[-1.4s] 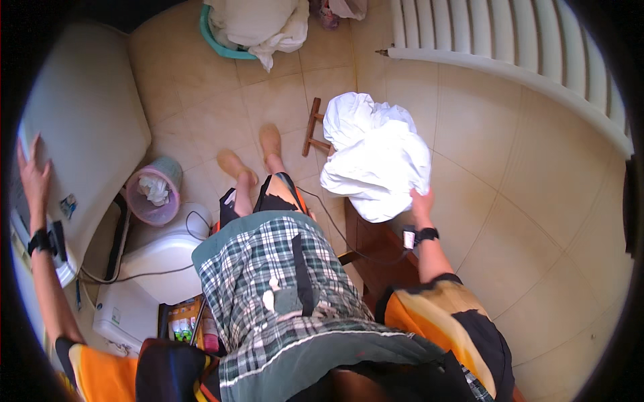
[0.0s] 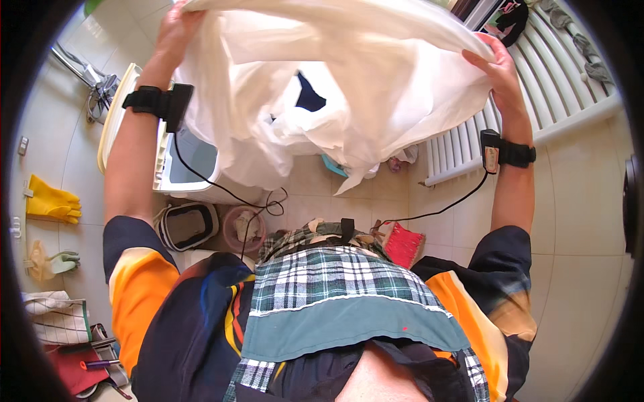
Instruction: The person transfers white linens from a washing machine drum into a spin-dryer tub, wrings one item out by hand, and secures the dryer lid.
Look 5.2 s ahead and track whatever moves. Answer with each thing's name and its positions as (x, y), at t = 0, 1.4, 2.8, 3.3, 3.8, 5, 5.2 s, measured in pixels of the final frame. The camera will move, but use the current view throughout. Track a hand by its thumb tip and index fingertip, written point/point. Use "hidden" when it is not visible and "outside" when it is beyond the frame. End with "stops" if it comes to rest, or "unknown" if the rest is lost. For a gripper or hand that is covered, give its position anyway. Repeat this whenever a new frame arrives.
white sheet: (337, 75) (289, 105) (210, 65) (242, 137) (219, 102) (193, 135) (212, 145)
left hand: (201, 9)/(204, 1) (201, 121)/(175, 96) (135, 60)/(133, 51) (230, 182)/(230, 191) (203, 116)/(195, 111) (172, 152)/(173, 149) (209, 170)/(186, 164)
right hand: (465, 50)/(470, 36) outside outside (281, 102)/(282, 103) (247, 85)/(242, 77) (223, 113)/(217, 104) (234, 137)/(221, 123)

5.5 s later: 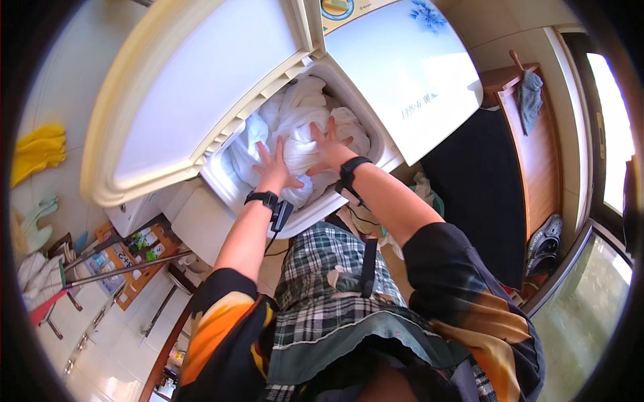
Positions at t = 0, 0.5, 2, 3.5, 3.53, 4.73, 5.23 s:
left hand: (299, 189)/(275, 138) (296, 170)/(279, 131) (301, 158)/(292, 136) (307, 179)/(287, 141) (308, 177)/(287, 140) (286, 142)/(278, 114) (303, 181)/(284, 149)
right hand: (309, 179)/(310, 125) (305, 160)/(308, 123) (305, 155)/(304, 130) (319, 156)/(318, 135) (316, 149)/(321, 131) (305, 167)/(312, 130) (321, 157)/(312, 141)

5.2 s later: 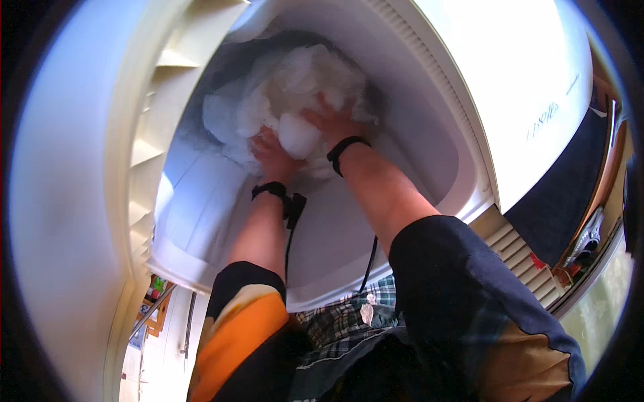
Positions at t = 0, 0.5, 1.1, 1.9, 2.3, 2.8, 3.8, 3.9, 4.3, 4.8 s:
white sheet: (287, 106) (279, 109) (260, 122) (282, 109) (281, 104) outside stops
left hand: (303, 164)/(266, 127) (294, 149)/(261, 117) (301, 155)/(303, 126) (308, 169)/(282, 122) (301, 147)/(281, 114) (269, 117)/(295, 113) (259, 196)/(255, 167) (280, 291)/(272, 252) unknown
right hand: (322, 131)/(303, 109) (317, 106)/(308, 91) (328, 128)/(312, 91) (324, 156)/(323, 101) (317, 133)/(310, 98) (277, 74)/(266, 74) (219, 353)/(209, 300) (205, 396)/(209, 369) unknown

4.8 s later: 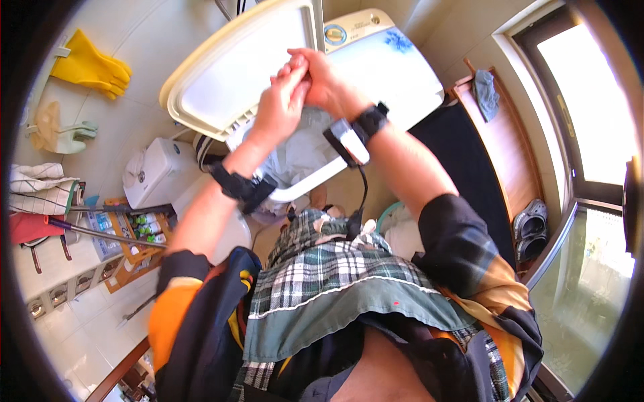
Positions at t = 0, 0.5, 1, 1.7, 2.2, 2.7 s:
washing machine lid with blue flowers: (240, 65) (255, 54) (299, 126) (284, 137) stops
left hand: (308, 83)/(311, 67) (223, 46)/(209, 40) (309, 178)/(329, 148) (264, 162)/(256, 139) (203, 282)/(184, 275) (196, 335)/(187, 334)
right hand: (293, 48)/(300, 64) (326, 91)/(331, 89) (403, 125)/(403, 127) (372, 133)/(373, 128) (306, 156)/(304, 153) (213, 223)/(215, 219)

